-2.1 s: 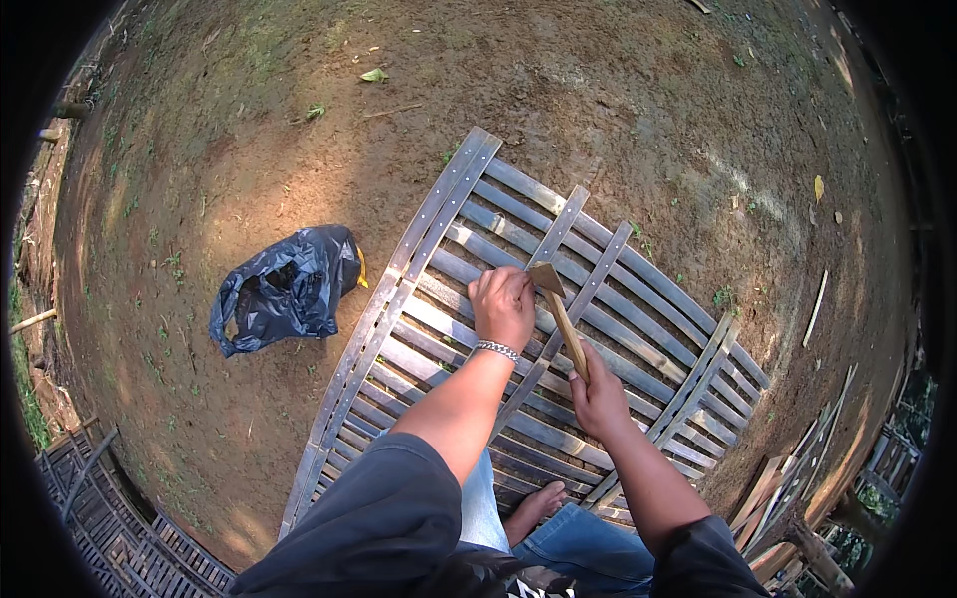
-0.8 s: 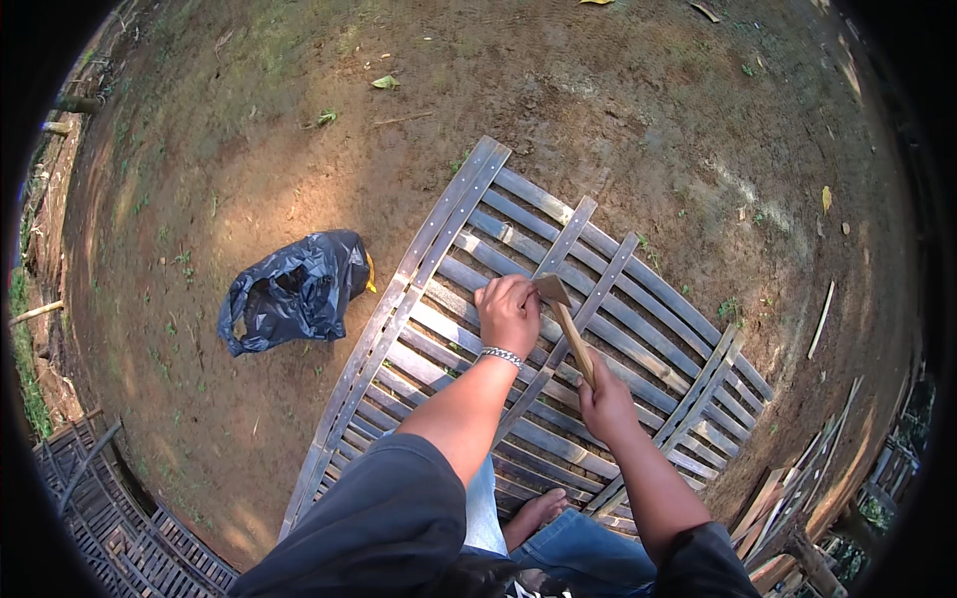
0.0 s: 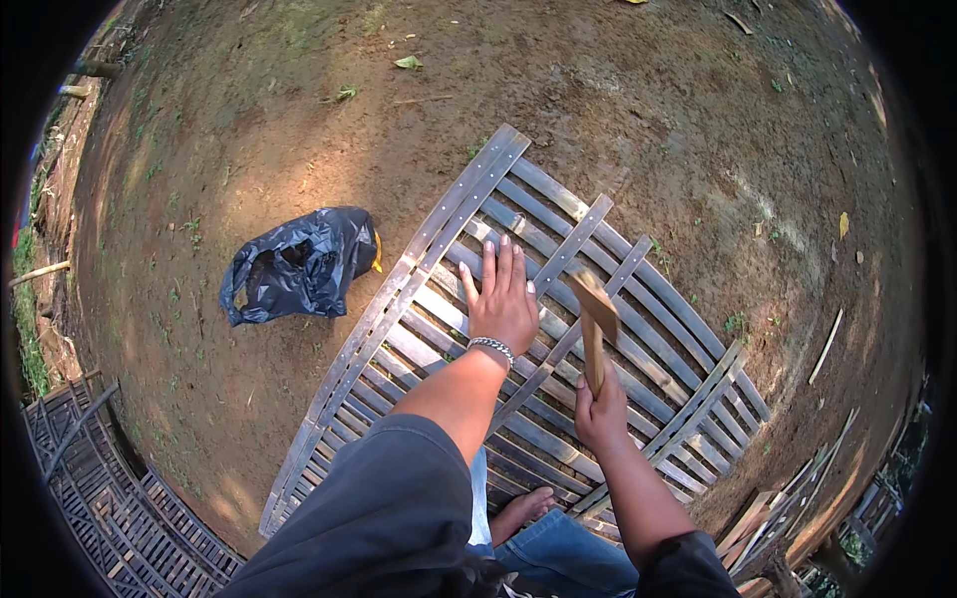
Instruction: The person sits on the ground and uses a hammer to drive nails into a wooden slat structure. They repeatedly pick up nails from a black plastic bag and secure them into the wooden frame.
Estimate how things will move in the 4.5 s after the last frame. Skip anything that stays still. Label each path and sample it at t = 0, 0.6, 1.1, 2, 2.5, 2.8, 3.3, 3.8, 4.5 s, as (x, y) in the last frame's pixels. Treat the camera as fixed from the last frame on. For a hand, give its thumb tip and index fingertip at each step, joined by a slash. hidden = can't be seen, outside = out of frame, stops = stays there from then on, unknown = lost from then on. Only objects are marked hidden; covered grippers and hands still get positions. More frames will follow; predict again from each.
wooden-handled hatchet hammer: (592, 333) (641, 360) (580, 312) (621, 333) (673, 397) (646, 416) (650, 396) (649, 393) (642, 401)
right hand: (582, 381)/(598, 347) (590, 381)/(607, 349) (579, 371)/(592, 335) (627, 395)/(634, 355) (652, 457)/(673, 427) (619, 471)/(643, 447) (620, 456)/(642, 431) (620, 448)/(643, 423) (614, 458)/(638, 431)

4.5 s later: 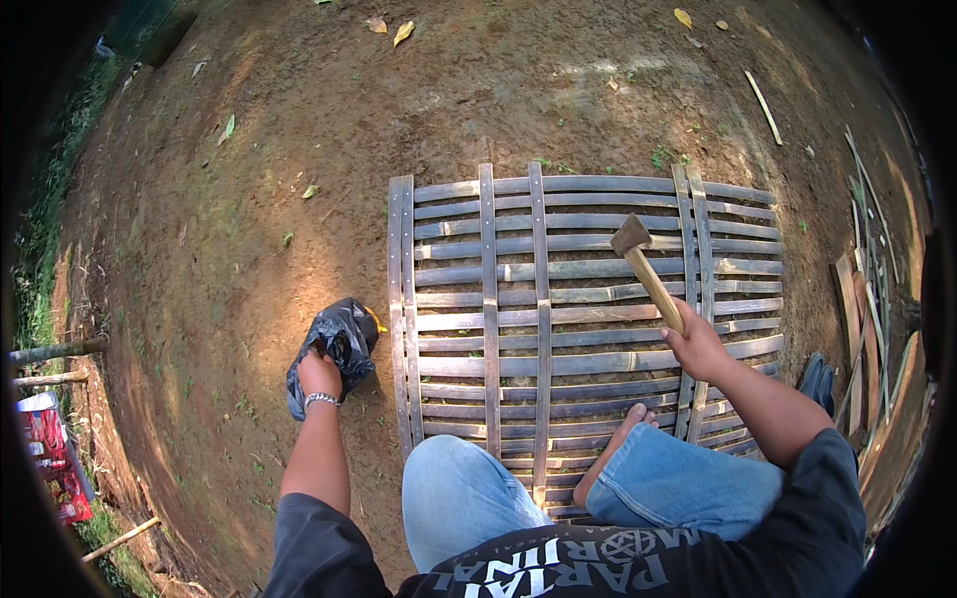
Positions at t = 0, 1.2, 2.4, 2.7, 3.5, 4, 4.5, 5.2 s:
wooden-handled hatchet hammer: (644, 271) (634, 289) (587, 263) (589, 260) (591, 260) (599, 247) (595, 264) (589, 270)
left hand: (322, 356)/(317, 352) (539, 255)/(534, 259) (545, 260)/(542, 259) (545, 256)/(542, 257) (547, 258)/(544, 258) (520, 281)/(481, 277) stops
right hand: (664, 332)/(666, 297) (653, 347)/(654, 314) (625, 302)/(612, 269) (627, 296)/(614, 263) (628, 296)/(617, 267) (630, 291)/(622, 262) (631, 290)/(615, 263) (632, 284)/(612, 256)

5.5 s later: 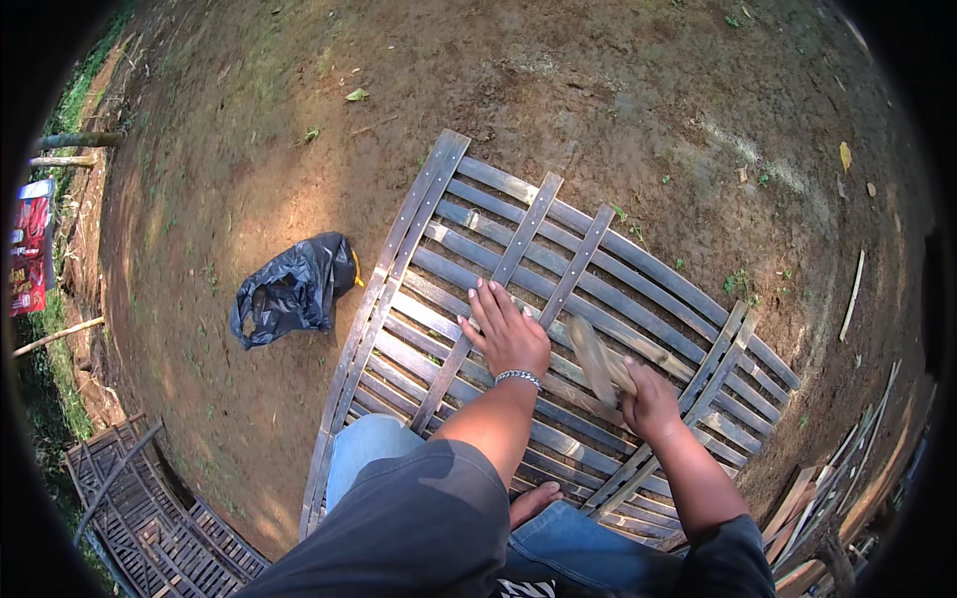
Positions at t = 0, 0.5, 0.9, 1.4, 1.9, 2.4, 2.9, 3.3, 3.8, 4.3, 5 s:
wooden-handled hatchet hammer: (603, 362) (601, 360) (589, 327) (608, 328) (650, 438) (636, 426) (621, 433) (621, 427) (619, 408) (531, 388) (573, 407)
small metal nail: hidden hidden hidden hidden hidden hidden hidden hidden (344, 358) (480, 469) (520, 457)
left hand: (523, 311)/(489, 281) (526, 316)/(491, 286) (526, 314)/(492, 282) (526, 311)/(492, 280) (457, 323)/(432, 289) (320, 278)/(319, 271) (319, 272)/(316, 267) (320, 270)/(316, 267) (340, 361)/(338, 361) (470, 473)/(469, 466) (509, 456)/(513, 449)
right hand: (623, 386)/(623, 356) (619, 381)/(618, 347) (622, 380)/(617, 343) (633, 382)/(632, 345) (632, 489)/(652, 463) (616, 483)/(639, 456) (606, 488)/(627, 460) (607, 485)/(628, 456) (573, 476)/(591, 450) (488, 481)/(509, 445) (514, 477)/(542, 429)

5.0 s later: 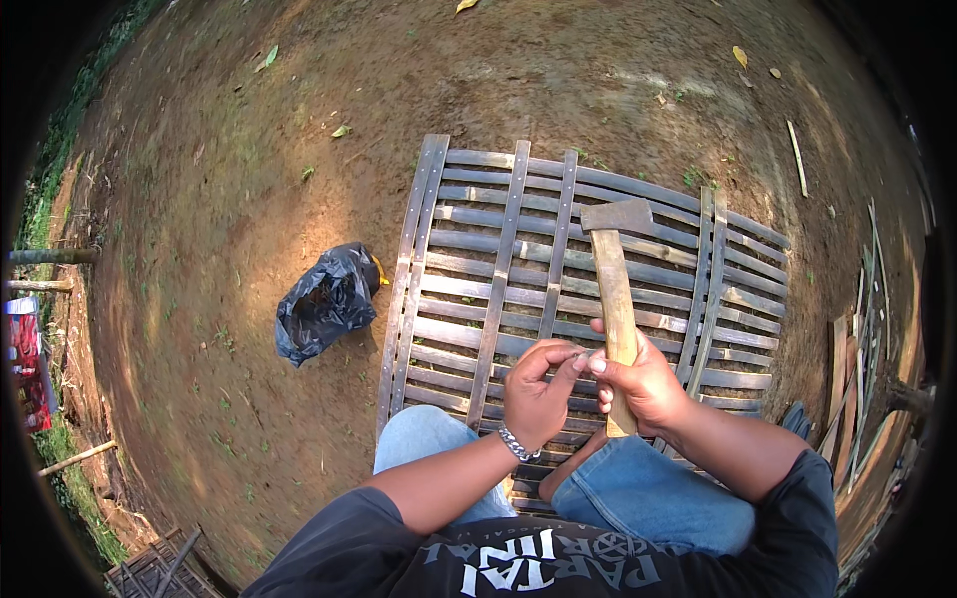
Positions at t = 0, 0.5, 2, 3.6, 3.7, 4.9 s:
wooden-handled hatchet hammer: (612, 284) (607, 309) (552, 270) stops
small metal nail: (588, 356) (505, 249) (508, 252) hidden hidden hidden
left hand: (577, 359)/(578, 354) (503, 253)/(500, 251) (513, 257)/(509, 258) (502, 269)/(472, 245) stops
right hand: (592, 365)/(594, 328) (602, 389)/(604, 358) (591, 307)/(583, 279) stops

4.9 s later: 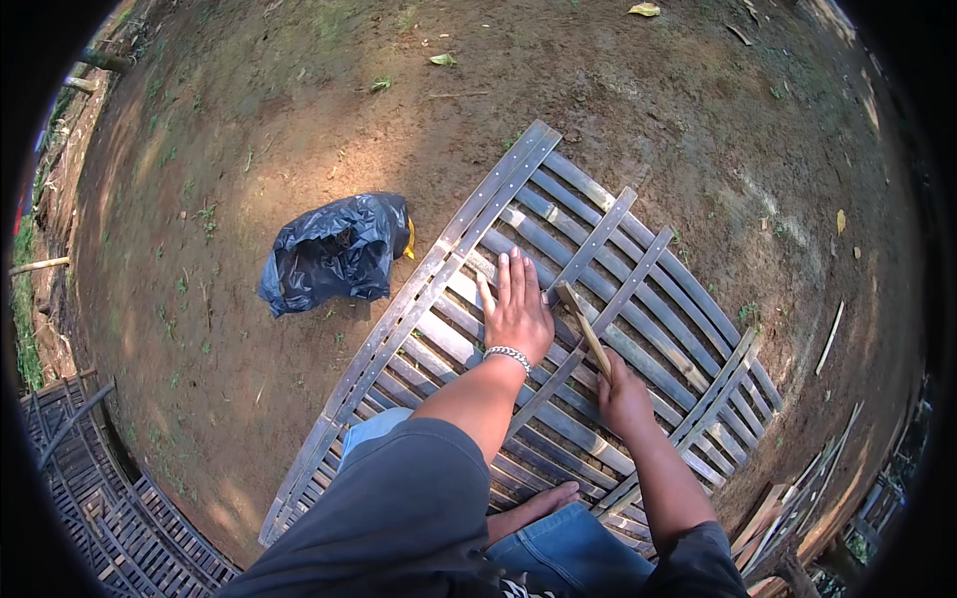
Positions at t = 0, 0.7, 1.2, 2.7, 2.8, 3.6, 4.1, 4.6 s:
wooden-handled hatchet hammer: (583, 324) (631, 347) (657, 450) (620, 452) (618, 454) (609, 459) (616, 439) (622, 372)
small metal nail: hidden hidden hidden (565, 404) (567, 421) (589, 317) (588, 321) (593, 325)
left hand: (541, 302)/(525, 261) (532, 296)/(517, 255) (352, 233)/(350, 230) (561, 404)/(560, 393) (563, 425)/(564, 414) (589, 319)/(585, 315) (586, 323)/(582, 320) (586, 331)/(585, 328)
right hand: (603, 382)/(608, 352) (637, 409)/(646, 380) (623, 498)/(635, 485) (602, 503)/(617, 482) (601, 504)/(616, 483) (594, 509)/(610, 486) (610, 491)/(621, 463) (625, 426)/(635, 394)

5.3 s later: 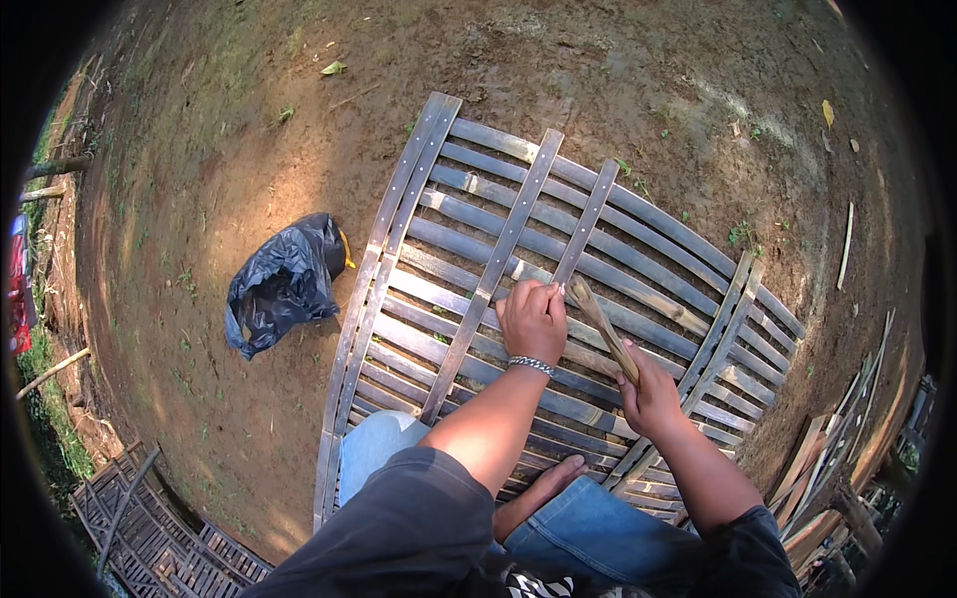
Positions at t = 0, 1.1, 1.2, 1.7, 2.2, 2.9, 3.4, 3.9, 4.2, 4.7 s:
wooden-handled hatchet hammer: (603, 326) (615, 290) (617, 283) (609, 288) (592, 323) (597, 323) (621, 326) (597, 323) stops
left hand: (553, 299)/(551, 294) (562, 291)/(553, 286) (562, 290)/(553, 283) (538, 302)/(521, 269) (542, 301)/(524, 267) (544, 303)/(528, 271) stops
right hand: (621, 375)/(622, 338) (616, 352)/(624, 316) (613, 349)/(624, 315) (617, 352)/(624, 314) (624, 369)/(622, 335) (625, 369)/(621, 335) (635, 364)/(628, 332) stops

